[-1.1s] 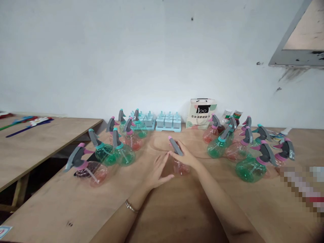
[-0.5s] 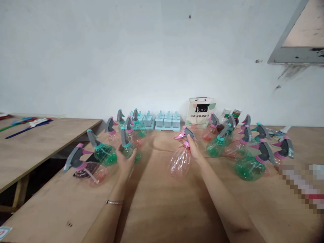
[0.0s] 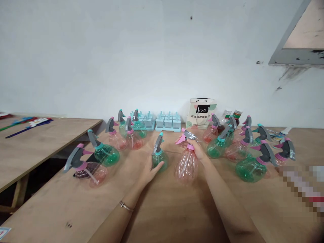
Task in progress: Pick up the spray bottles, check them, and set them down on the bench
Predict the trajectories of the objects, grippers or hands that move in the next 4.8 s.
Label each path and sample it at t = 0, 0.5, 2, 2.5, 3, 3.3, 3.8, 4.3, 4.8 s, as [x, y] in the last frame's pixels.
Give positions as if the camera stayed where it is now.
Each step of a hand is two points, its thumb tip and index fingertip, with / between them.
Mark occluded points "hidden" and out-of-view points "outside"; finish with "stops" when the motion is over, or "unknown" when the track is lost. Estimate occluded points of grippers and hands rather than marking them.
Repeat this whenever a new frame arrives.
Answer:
pink spray bottle: [187, 163] [187, 164] [185, 162] [211, 165] [230, 161] stops
green spray bottle: [159, 157] [155, 155] [155, 155] [156, 155] [156, 155] [160, 155] [177, 160] [182, 164] [184, 169]
pink spray bottle: [134, 138] [134, 138] [134, 138] [134, 138] [134, 138] [134, 138] [134, 138] [134, 137] [152, 152]
left hand: [162, 161]/[158, 150] [159, 158]/[152, 148] [159, 158]/[152, 148] [158, 158]/[153, 147] [158, 157]/[153, 148] [164, 162]/[156, 148] [172, 174]/[170, 157] [136, 132]/[124, 127] [155, 147]/[150, 143]
right hand: [186, 139]/[179, 138] [185, 141]/[178, 139] [187, 138]/[181, 139] [215, 148]/[216, 149] [236, 151]/[246, 146] [215, 165]/[214, 158] [168, 151]/[169, 139] [180, 142]/[178, 137] [183, 141]/[179, 140]

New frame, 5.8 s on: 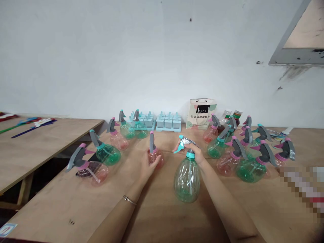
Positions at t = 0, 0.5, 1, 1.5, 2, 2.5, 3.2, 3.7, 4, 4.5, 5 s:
green spray bottle: [187, 175] [182, 176] [183, 177] [188, 154] [194, 137] [197, 130] stops
pink spray bottle: [155, 155] [155, 156] [155, 156] [155, 156] [155, 155] [155, 154] [173, 162] [183, 166] [180, 164] [178, 166] [178, 166]
green spray bottle: [139, 127] [139, 127] [139, 127] [139, 127] [139, 127] [139, 127] [139, 127] [139, 127] [139, 127] [148, 148] [152, 153]
left hand: [159, 156]/[153, 149] [159, 156]/[154, 149] [159, 156]/[153, 149] [159, 156]/[154, 150] [159, 156]/[154, 150] [161, 158]/[154, 149] [175, 175]/[169, 154] [142, 129]/[133, 125] [144, 126]/[133, 120] [152, 149]/[144, 143] [157, 157]/[148, 148]
right hand: [184, 145]/[178, 145] [181, 146]/[176, 146] [180, 147]/[176, 149] [184, 141]/[185, 134] [187, 141]/[198, 134] [192, 134]/[203, 130] [166, 150]/[166, 143] [183, 139]/[176, 141] [184, 138]/[175, 141] [184, 139]/[176, 140] [182, 137]/[178, 140]

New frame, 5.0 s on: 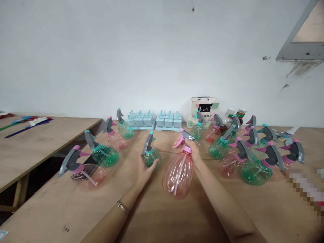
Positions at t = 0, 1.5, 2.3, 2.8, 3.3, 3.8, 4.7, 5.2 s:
pink spray bottle: [179, 171] [205, 140] [202, 141] stops
green spray bottle: [151, 155] [151, 156] [173, 159] [174, 161] [175, 159] [176, 170] [179, 175] [176, 176]
pink spray bottle: [90, 173] [90, 173] [90, 173] [90, 173] [143, 157] [147, 153] stops
left hand: [156, 158]/[146, 149] [157, 158]/[148, 150] [150, 170]/[148, 157] [85, 170]/[68, 164] [147, 156]/[142, 150] [152, 156]/[146, 148] stops
right hand: [183, 139]/[178, 141] [200, 136]/[212, 129] [167, 149]/[166, 143] [168, 150]/[168, 143] [177, 142]/[174, 134] [178, 140]/[171, 140] [180, 138]/[175, 144] [175, 141]/[171, 146]

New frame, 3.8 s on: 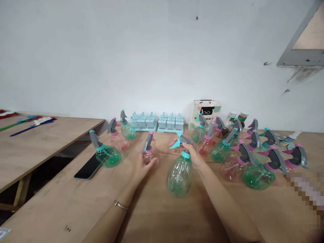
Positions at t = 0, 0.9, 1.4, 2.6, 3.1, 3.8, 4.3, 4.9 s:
green spray bottle: [180, 171] [183, 177] [180, 177] [179, 181] [193, 166] [214, 159] stops
pink spray bottle: [150, 154] [150, 153] [150, 154] [150, 155] [150, 156] [152, 157] [174, 166] [173, 162]
left hand: [155, 158]/[148, 149] [155, 158]/[149, 148] [155, 158]/[148, 148] [155, 158]/[149, 150] [156, 158]/[150, 150] [158, 162]/[151, 151] [170, 177]/[168, 157] [145, 167]/[135, 153]
right hand: [182, 142]/[174, 141] [184, 140]/[179, 146] [179, 143]/[175, 147] [169, 152]/[167, 156] [194, 149]/[193, 149] [221, 162]/[239, 147] [165, 157]/[170, 139] [174, 150]/[172, 146]

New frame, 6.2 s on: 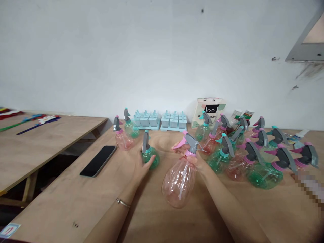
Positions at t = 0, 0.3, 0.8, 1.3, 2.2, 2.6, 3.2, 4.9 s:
pink spray bottle: [180, 177] [179, 168] [177, 162] [186, 136] [186, 129] stops
green spray bottle: [150, 155] [151, 155] [152, 156] [152, 156] [161, 159] [166, 162] [174, 169] [190, 179]
pink spray bottle: [123, 137] [123, 137] [123, 137] [123, 137] [123, 137] [123, 137] [123, 137] [150, 150]
left hand: [153, 154]/[147, 148] [155, 155]/[148, 148] [155, 155]/[149, 148] [156, 156]/[150, 148] [164, 162]/[158, 152] unknown
right hand: [187, 157]/[174, 149] [185, 152]/[181, 147] [182, 146]/[181, 142] [183, 128]/[190, 121] [158, 160]/[161, 142] [161, 168]/[164, 140] [164, 153]/[165, 144] [186, 134]/[173, 144]

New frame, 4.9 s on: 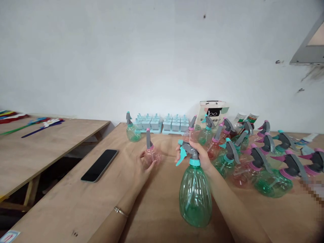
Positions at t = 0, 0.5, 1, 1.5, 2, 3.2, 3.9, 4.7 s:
green spray bottle: [195, 190] [195, 190] [185, 180] [187, 156] [192, 147] [195, 143] stops
pink spray bottle: [151, 154] [153, 155] [154, 154] [155, 154] [156, 155] [180, 170] [183, 180] [186, 191]
green spray bottle: [133, 130] [133, 130] [133, 130] [133, 130] [133, 130] [134, 131] [150, 164] [150, 163]
left hand: [154, 159]/[147, 152] [155, 161]/[147, 152] [156, 162]/[147, 152] [156, 163]/[148, 152] [156, 163]/[148, 152] [140, 125]/[135, 123] [152, 160]/[150, 155] [154, 161]/[151, 156]
right hand: [189, 140]/[175, 150] [191, 147]/[177, 153] [190, 140]/[181, 142] [184, 141]/[184, 135] [188, 142]/[196, 135] [171, 151]/[170, 146] [175, 149]/[170, 144] [180, 148]/[174, 149]

